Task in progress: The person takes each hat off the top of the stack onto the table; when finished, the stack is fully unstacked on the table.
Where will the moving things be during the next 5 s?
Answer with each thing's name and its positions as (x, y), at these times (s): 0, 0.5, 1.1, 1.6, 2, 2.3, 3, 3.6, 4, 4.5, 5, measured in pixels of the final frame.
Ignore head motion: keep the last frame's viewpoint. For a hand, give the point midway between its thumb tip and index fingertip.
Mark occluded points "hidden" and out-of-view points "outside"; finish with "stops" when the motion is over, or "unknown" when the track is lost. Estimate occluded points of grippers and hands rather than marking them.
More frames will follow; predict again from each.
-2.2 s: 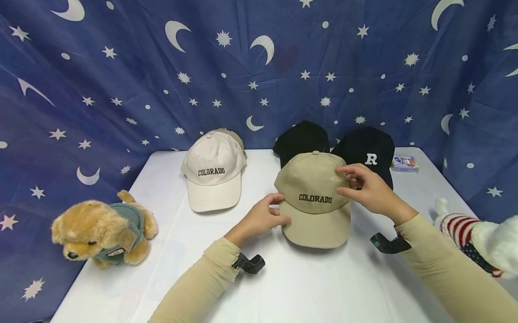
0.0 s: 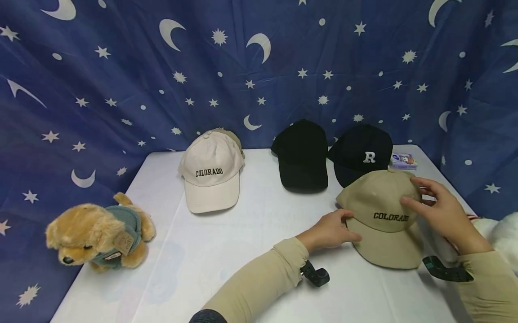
left hand: (356, 226) (357, 225) (360, 224) (364, 226) (364, 227) (356, 224) (326, 215) (294, 205) (269, 198) (234, 192) (216, 190)
right hand: (406, 188) (405, 184) (404, 180) (405, 179) (405, 178) (405, 176) (387, 174) (354, 176) (330, 181) (315, 185) (301, 188)

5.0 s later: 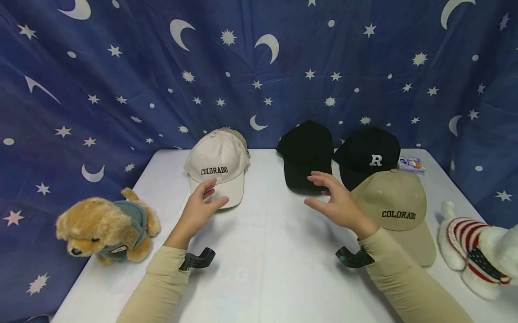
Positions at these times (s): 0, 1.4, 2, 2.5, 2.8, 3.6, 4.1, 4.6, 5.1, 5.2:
left hand: (221, 188) (200, 191) (199, 185) (198, 186) (198, 187) (198, 189) (200, 190) stops
right hand: (305, 189) (264, 190) (255, 187) (252, 182) (251, 183) (245, 170) (238, 164) (236, 161) (237, 168) (237, 169)

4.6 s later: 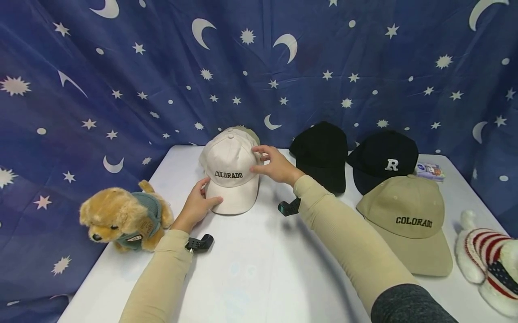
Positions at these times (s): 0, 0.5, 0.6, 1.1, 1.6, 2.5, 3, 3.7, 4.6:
cream COLORADO cap: (231, 175) (232, 177) (233, 178) (237, 181) (244, 183) (263, 193) (272, 196) (290, 200) (315, 209)
left hand: (214, 187) (214, 188) (215, 188) (218, 189) (223, 192) (240, 199) (249, 204) (265, 209) (286, 222)
right hand: (250, 159) (250, 166) (250, 167) (254, 167) (263, 165) (283, 169) (288, 168) (306, 168) (330, 175)

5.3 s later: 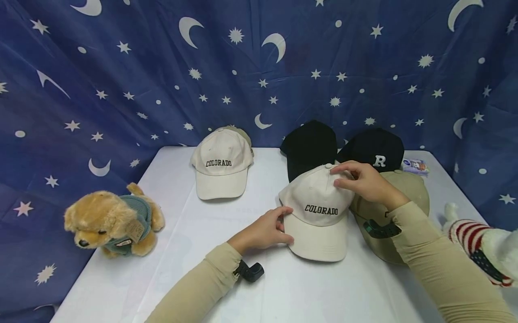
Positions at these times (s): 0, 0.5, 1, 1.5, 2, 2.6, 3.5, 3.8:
cream COLORADO cap: (319, 210) (322, 209) (324, 209) (331, 209) (336, 208) stops
left hand: (293, 225) (295, 224) (299, 225) (305, 226) (311, 226) (309, 224) (282, 203) (272, 199)
right hand: (332, 178) (334, 177) (337, 177) (343, 176) (348, 176) (347, 175) (350, 167) (347, 166)

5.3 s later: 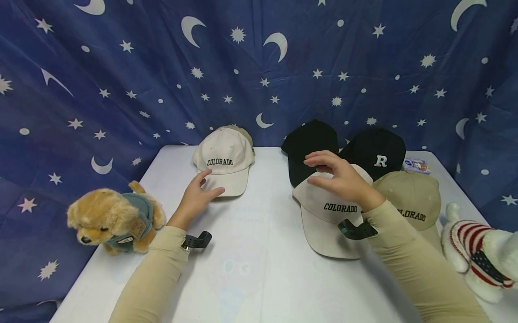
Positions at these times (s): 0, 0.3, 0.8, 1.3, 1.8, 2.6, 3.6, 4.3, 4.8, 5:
cream COLORADO cap: (222, 162) (222, 162) (222, 162) (222, 162) (222, 163) (222, 163) (223, 166) (224, 167) (226, 171) (227, 173)
right hand: (306, 173) (299, 173) (293, 174) (279, 173) (263, 175) (260, 178) (258, 179) (251, 167) (249, 157) (249, 155)

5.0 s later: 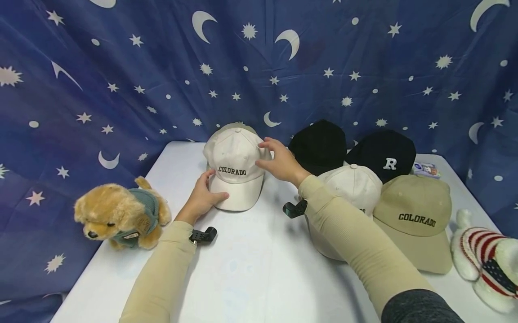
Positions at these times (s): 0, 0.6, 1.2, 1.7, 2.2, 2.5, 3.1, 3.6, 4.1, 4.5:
cream COLORADO cap: (235, 171) (239, 176) (240, 179) (243, 182) (248, 190) (254, 199) (262, 208) stops
left hand: (220, 181) (223, 185) (223, 187) (223, 190) (227, 198) (230, 208) (236, 220) stops
right hand: (256, 154) (257, 155) (257, 158) (262, 157) (266, 160) (268, 164) (274, 169) (280, 172) (279, 176) (276, 174)

